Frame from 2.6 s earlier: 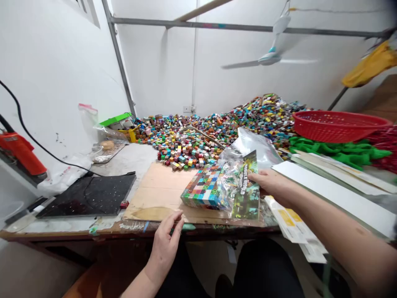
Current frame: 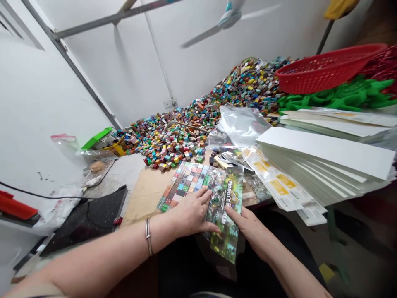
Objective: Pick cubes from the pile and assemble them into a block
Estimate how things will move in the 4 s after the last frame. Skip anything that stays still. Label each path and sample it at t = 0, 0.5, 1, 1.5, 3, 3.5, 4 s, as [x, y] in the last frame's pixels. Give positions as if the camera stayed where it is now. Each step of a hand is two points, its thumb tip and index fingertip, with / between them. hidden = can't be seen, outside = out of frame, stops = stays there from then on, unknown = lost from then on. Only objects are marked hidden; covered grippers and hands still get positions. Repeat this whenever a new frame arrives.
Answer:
left hand: [217, 238]/[212, 201] [218, 238]/[219, 197] [216, 205]/[211, 182] [220, 207]/[218, 178] [204, 234]/[207, 201] [208, 231]/[210, 200] [212, 234]/[211, 202]
right hand: [226, 204]/[219, 201] [226, 204]/[219, 200] [226, 204]/[219, 202] [226, 204]/[219, 202] [217, 237]/[216, 243] [216, 235]/[214, 239] [216, 235]/[214, 240]

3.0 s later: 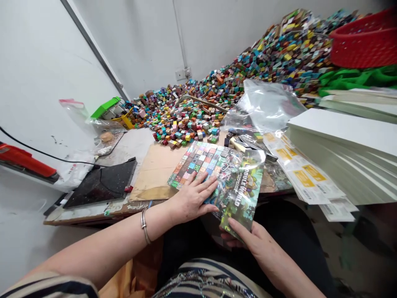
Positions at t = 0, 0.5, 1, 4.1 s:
left hand: [214, 213]/[219, 183] [220, 211]/[223, 181] [223, 214]/[223, 184] unknown

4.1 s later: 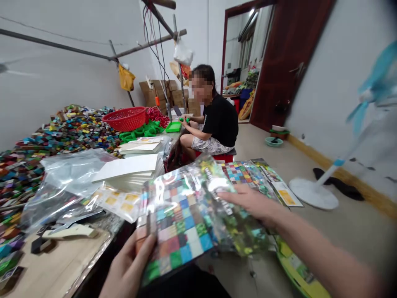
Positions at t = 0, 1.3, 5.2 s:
clear bag of cubes with green printed header: [197, 215] [242, 187] hidden
left hand: [165, 224]/[163, 219] outside/[208, 281] unknown
right hand: [218, 193]/[217, 198] [243, 181]/[244, 168] unknown

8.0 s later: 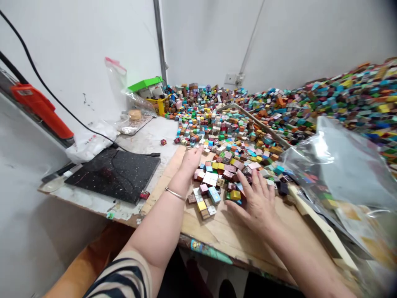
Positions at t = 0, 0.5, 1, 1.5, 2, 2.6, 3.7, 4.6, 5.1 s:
multicoloured block of joined cubes: [203, 204] [203, 204] [202, 198] [197, 199] [199, 200] [199, 200] [199, 200] [212, 214] [218, 219]
left hand: [204, 145]/[206, 153] [192, 139]/[196, 147] [196, 143]/[199, 151] [200, 145]/[201, 153] [202, 149]/[203, 156] [203, 152]/[203, 158] [199, 151]/[200, 156] [202, 216]/[202, 206] [221, 244]/[226, 219]
right hand: [227, 197]/[236, 172] [206, 225]/[212, 206] [204, 209]/[208, 192] [197, 190]/[197, 182] [200, 187]/[198, 182] [201, 192]/[202, 187] [213, 221]/[221, 203] [222, 226]/[224, 210] [222, 204]/[219, 196]

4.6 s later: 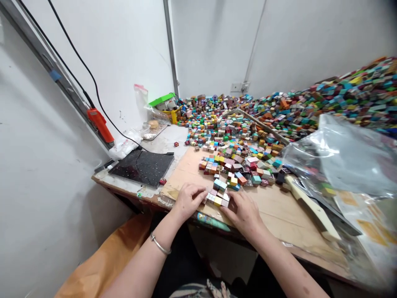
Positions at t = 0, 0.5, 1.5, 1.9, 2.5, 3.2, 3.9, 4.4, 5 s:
multicoloured block of joined cubes: [216, 199] [221, 202] [223, 199] [223, 201] [224, 203] [224, 202] [228, 202] [230, 201] [219, 199]
teal cube pair: hidden hidden hidden [248, 205] [248, 205] [236, 204] [234, 203] [236, 203] [228, 202]
brown patterned cube pair: hidden hidden hidden [223, 182] [276, 208] [277, 207] [271, 208] [243, 204] [235, 204]
left hand: [206, 193]/[207, 189] [222, 215]/[225, 196] [219, 214]/[228, 199] [219, 214]/[228, 199] [222, 214]/[229, 193] [223, 215]/[219, 184] [224, 215]/[233, 199] [225, 216]/[233, 198] [206, 204]/[207, 196]
right hand: [224, 206]/[226, 194] [223, 187]/[221, 182] [239, 192]/[225, 184] [227, 184]/[223, 179] [264, 208]/[259, 187] [233, 210]/[235, 193] [265, 210]/[266, 197] [239, 209]/[238, 193] [228, 206]/[229, 191]

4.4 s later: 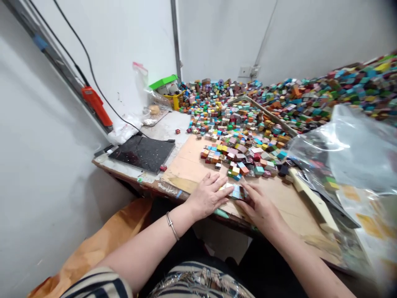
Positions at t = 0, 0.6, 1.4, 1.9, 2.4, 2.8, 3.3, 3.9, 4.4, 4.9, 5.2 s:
multicoloured block of joined cubes: [231, 190] [220, 188] [222, 189] [222, 189] [234, 192] [228, 189] [233, 191] [229, 191] [247, 195] [221, 190] [234, 192]
brown patterned cube pair: [244, 194] [236, 193] hidden hidden hidden hidden hidden hidden hidden hidden hidden
small cluster of blue, orange and red cubes: hidden [210, 155] [209, 152] [207, 153] [270, 190] [261, 199] [263, 200] [258, 198] stops
single brown cube: hidden hidden [180, 172] [180, 172] [180, 172] [180, 172] [180, 172] [180, 172] [180, 172] [239, 189] [269, 204]
left hand: [225, 204]/[235, 187] [207, 192]/[208, 185] [199, 185]/[202, 175] [199, 188]/[204, 181] [232, 211]/[240, 188] [233, 213]/[244, 194] [248, 225]/[261, 199] [250, 225]/[261, 200] [248, 219]/[258, 201] [250, 222]/[259, 201] [249, 224]/[261, 201]
right hand: [239, 198]/[240, 183] [229, 195]/[231, 181] [210, 159]/[217, 150] [207, 155]/[209, 147] [259, 191]/[260, 175] [259, 205]/[258, 190] [262, 204]/[264, 189] [265, 198]/[262, 191] [197, 177]/[194, 168] [256, 198]/[249, 188] [273, 209]/[271, 195]

